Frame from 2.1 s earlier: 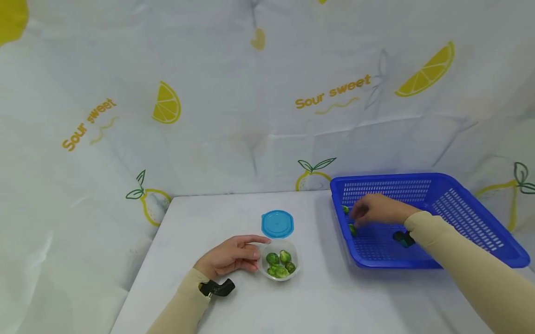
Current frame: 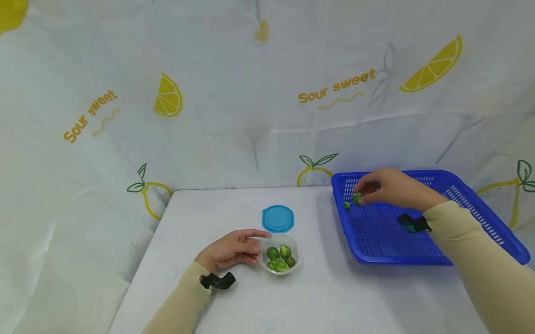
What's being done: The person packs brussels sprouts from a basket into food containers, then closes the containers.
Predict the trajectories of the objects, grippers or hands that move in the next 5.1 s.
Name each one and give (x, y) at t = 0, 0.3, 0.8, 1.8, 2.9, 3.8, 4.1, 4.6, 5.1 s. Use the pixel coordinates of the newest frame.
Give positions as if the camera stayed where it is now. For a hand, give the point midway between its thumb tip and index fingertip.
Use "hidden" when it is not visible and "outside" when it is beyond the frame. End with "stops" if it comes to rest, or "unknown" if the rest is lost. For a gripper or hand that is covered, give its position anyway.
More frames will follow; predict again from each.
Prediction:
green brussels sprout: (357, 198) (333, 199) (294, 221) (285, 246) (284, 251) stops
right hand: (362, 201) (339, 202) (300, 223) (290, 248) (294, 243) (355, 201) (354, 202) (353, 205) (351, 206)

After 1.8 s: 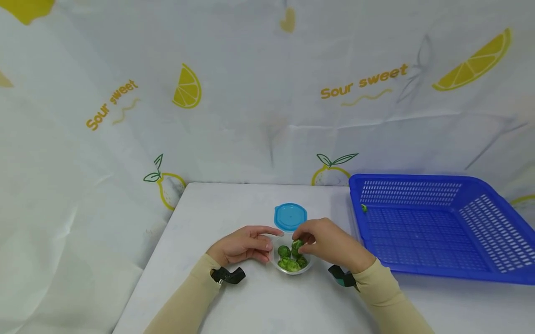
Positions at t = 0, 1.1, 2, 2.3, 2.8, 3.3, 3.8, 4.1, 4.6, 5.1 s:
right hand: (303, 248) (307, 244) (374, 204) (373, 205) (370, 208) (369, 210) (368, 209) (371, 210) (379, 211) (365, 214)

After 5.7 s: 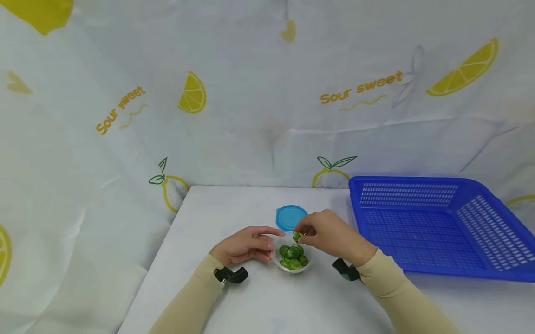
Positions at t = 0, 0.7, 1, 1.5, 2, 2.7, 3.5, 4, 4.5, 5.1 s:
green brussels sprout: (298, 237) (283, 251) (283, 251) (280, 254) (280, 254) (280, 254) (280, 254) (280, 254) hidden hidden
blue plastic lid: (291, 218) (291, 218) (291, 218) (291, 218) (291, 218) (290, 219) (288, 211) (288, 228) (288, 242) (291, 250)
left hand: (283, 241) (283, 242) (284, 241) (282, 241) (273, 229) (282, 216) (276, 211) (274, 231) (276, 241) (280, 248)
right hand: (304, 239) (288, 256) (289, 250) (304, 217) (315, 215) (313, 217) (313, 209) (315, 226) (311, 231) (312, 236)

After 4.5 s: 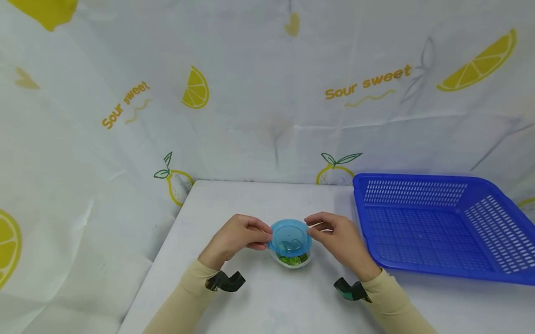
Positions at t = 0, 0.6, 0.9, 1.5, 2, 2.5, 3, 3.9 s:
clear plastic food container: (292, 255) (292, 255) (292, 255) (292, 253) (292, 243) (292, 242) stops

